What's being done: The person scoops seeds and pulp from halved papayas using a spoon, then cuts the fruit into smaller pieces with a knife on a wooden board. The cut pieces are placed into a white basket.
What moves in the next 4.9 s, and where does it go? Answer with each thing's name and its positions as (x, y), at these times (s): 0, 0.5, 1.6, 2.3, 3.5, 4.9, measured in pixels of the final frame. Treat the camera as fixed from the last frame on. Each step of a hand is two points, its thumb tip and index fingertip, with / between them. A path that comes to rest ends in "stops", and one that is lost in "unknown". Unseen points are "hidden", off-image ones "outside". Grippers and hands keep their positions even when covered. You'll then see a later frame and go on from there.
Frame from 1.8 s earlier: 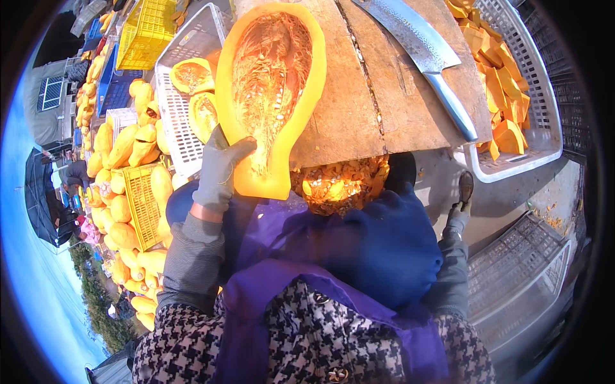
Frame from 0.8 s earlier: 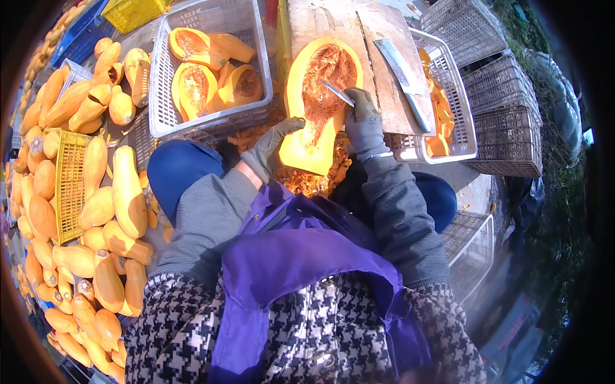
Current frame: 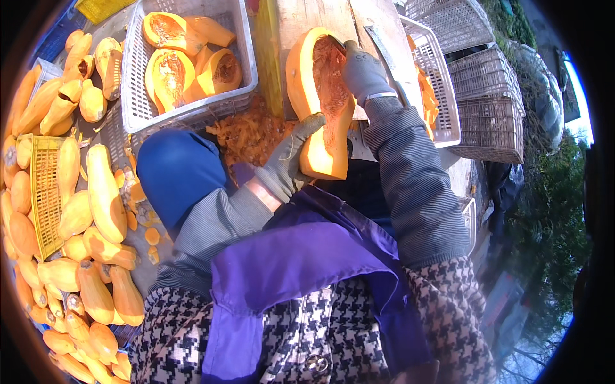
orange papaya half: (323, 98) (320, 104) (315, 104) (313, 97) (320, 87) (342, 48)
metal spoon: (338, 45) (334, 85) (335, 87) (313, 85) (337, 76) (371, 41)
left hand: (319, 121)/(333, 118) (325, 137)/(326, 125) (302, 108)/(276, 59) (298, 106)/(282, 59) (297, 138)/(282, 99) (298, 86)/(297, 41)
right hand: (351, 60)/(350, 49) (355, 94)/(342, 82) (336, 71)/(334, 76) (335, 99)/(323, 87) (348, 91)/(347, 86) (378, 50)/(377, 47)

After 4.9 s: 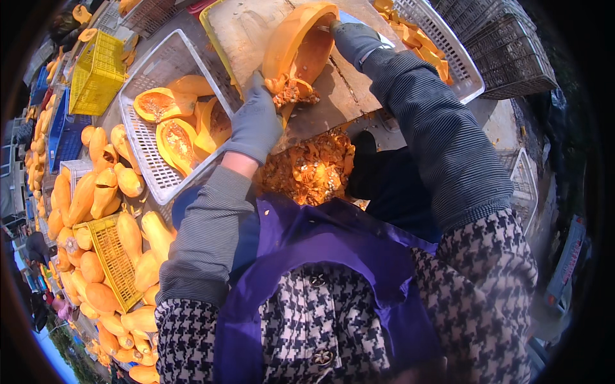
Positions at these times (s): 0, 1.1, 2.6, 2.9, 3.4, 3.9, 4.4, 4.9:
orange papaya half: (296, 56) (301, 57) (313, 47) (311, 46) (313, 42) (311, 41) (315, 38) (323, 40)
metal spoon: (325, 29) (317, 53) (318, 51) (309, 71) (308, 62) (323, 42) (308, 58) (335, 46)
left hand: (275, 115)/(250, 75) (286, 114)/(270, 86) (286, 108)/(268, 72) (279, 107)/(265, 70) (278, 109)/(265, 64) (275, 106)/(265, 65) (277, 102)/(266, 61) (272, 100)/(275, 62)
right hand: (336, 35)/(336, 31) (314, 53)/(314, 51) (324, 63)/(319, 57) (309, 85)/(311, 69) (320, 71)/(317, 63) (336, 55)/(335, 46) (314, 74)/(313, 64) (350, 58)/(345, 51)

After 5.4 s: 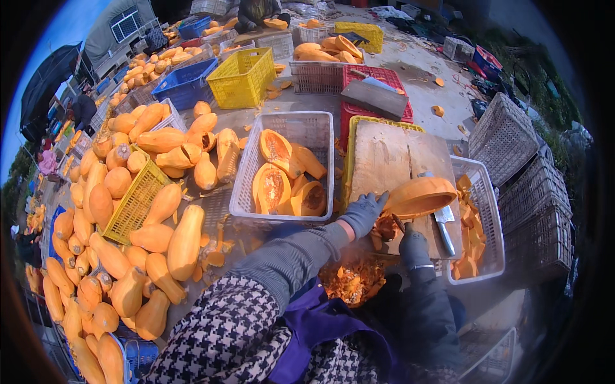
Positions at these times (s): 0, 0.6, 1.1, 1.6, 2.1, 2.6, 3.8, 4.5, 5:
orange papaya half: (415, 199) (416, 201) (418, 200) (410, 197) (409, 194) (417, 204) (386, 194) (399, 196) (400, 196)
metal spoon: (399, 223) (377, 238) (387, 225) (367, 234) (383, 211) (401, 222) (396, 223) (378, 239) (386, 236)
left hand: (367, 213)/(384, 190) (367, 218)/(386, 193) (366, 217)/(385, 191) (362, 211)/(382, 184) (362, 207)/(380, 181) (364, 205)/(372, 188) (345, 201)/(360, 193) (388, 196)/(380, 196) (387, 196)/(380, 194)
right hand: (406, 237)/(406, 231) (371, 245)/(382, 225) (392, 231)/(392, 225) (372, 249)/(375, 233) (389, 223)/(392, 209) (402, 240)/(403, 225) (397, 237)/(394, 237) (390, 256)/(396, 240) (400, 249)/(401, 239)

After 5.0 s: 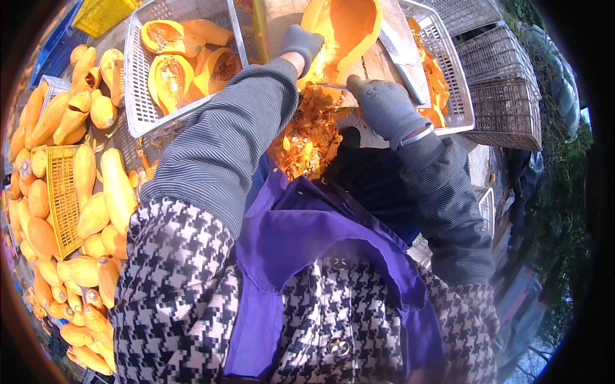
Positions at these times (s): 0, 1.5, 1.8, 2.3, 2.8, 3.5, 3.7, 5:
orange papaya half: (339, 36) (307, 23) (285, 16) (276, 6) (339, 21) (304, 9) outside outside
metal spoon: (333, 86) (296, 103) (308, 95) (299, 64) (409, 133) (372, 35) (380, 38) (368, 27)
orange papaya half: (220, 70) (220, 70) (220, 70) (220, 70) (220, 70) (220, 70) (228, 68) (285, 58)
left hand: (322, 38)/(311, 38) (293, 5)/(277, 3) outside outside (304, 31)/(326, 6) (314, 33)/outside outside (276, 83)/(266, 74)
right hand: (358, 101)/(355, 88) (312, 110)/(307, 102) (335, 117)/(327, 91) (327, 84)/(320, 62) (417, 148)/(411, 138) (372, 53)/(362, 49) (375, 54)/(367, 51) (380, 44)/(372, 44)

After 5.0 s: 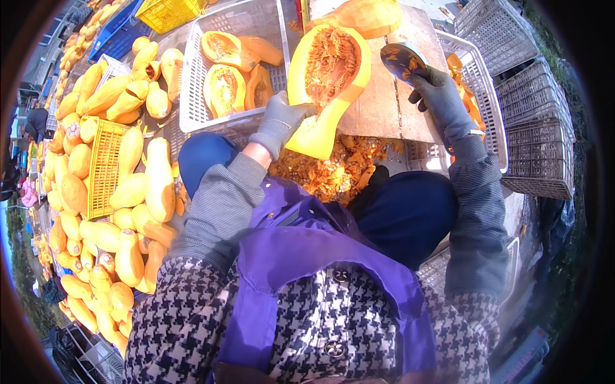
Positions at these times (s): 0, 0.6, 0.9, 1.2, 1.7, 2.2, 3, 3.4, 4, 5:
metal spoon: (401, 60) (358, 91) (381, 55) (367, 49) (364, 53) (357, 59) (361, 75) (373, 61) (361, 69) (381, 57)
orange papaya half: (327, 84) (345, 101) (342, 97) (345, 100) (349, 103) (349, 105) (351, 107) (350, 102) (351, 105) (346, 81)
left hand: (314, 107)/(307, 97) (328, 163)/(305, 115) (328, 145)/(312, 110) (334, 146)/(318, 114) (338, 148)/(321, 113) (343, 152)/(323, 116) (340, 152)/(323, 116) (332, 148)/(316, 114) (331, 154)/(319, 117) (313, 125)/(308, 87)
right hand: (411, 78)/(405, 77) (364, 106)/(366, 97) (391, 69)/(393, 64) (377, 64)/(379, 56) (380, 67)/(380, 52) (363, 76)/(366, 65) (373, 88)/(377, 84) (376, 77)/(381, 80) (380, 83)/(376, 73) (386, 75)/(384, 65)

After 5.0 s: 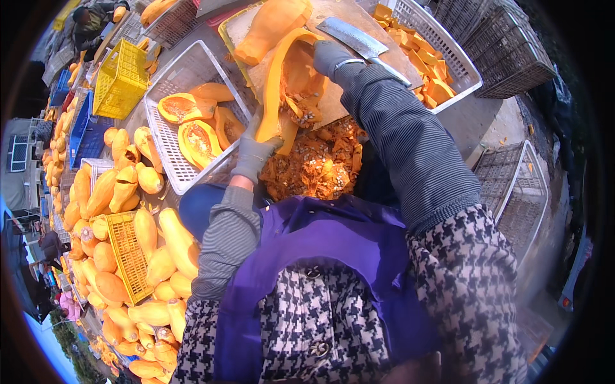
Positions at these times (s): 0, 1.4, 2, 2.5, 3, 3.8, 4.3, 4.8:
metal spoon: (307, 47) (303, 78) (300, 66) (294, 98) (296, 91) (299, 81) (299, 94) (311, 107)
orange papaya half: (290, 84) (292, 71) (288, 69) (293, 66) (296, 65) (294, 68) (294, 64) (303, 67)
left hand: (280, 138)/(260, 107) (280, 123)/(260, 92) (282, 119)/(261, 90) (280, 119)/(263, 87) (274, 118)/(267, 83) (282, 120)/(260, 87) (281, 119)/(261, 87) (276, 110)/(269, 77)
right hand: (319, 60)/(315, 52) (321, 85)/(312, 79) (317, 68)/(312, 64) (312, 106)/(310, 101) (315, 118)/(313, 112) (297, 95)/(298, 95) (294, 109)/(299, 118) (321, 118)/(324, 118)

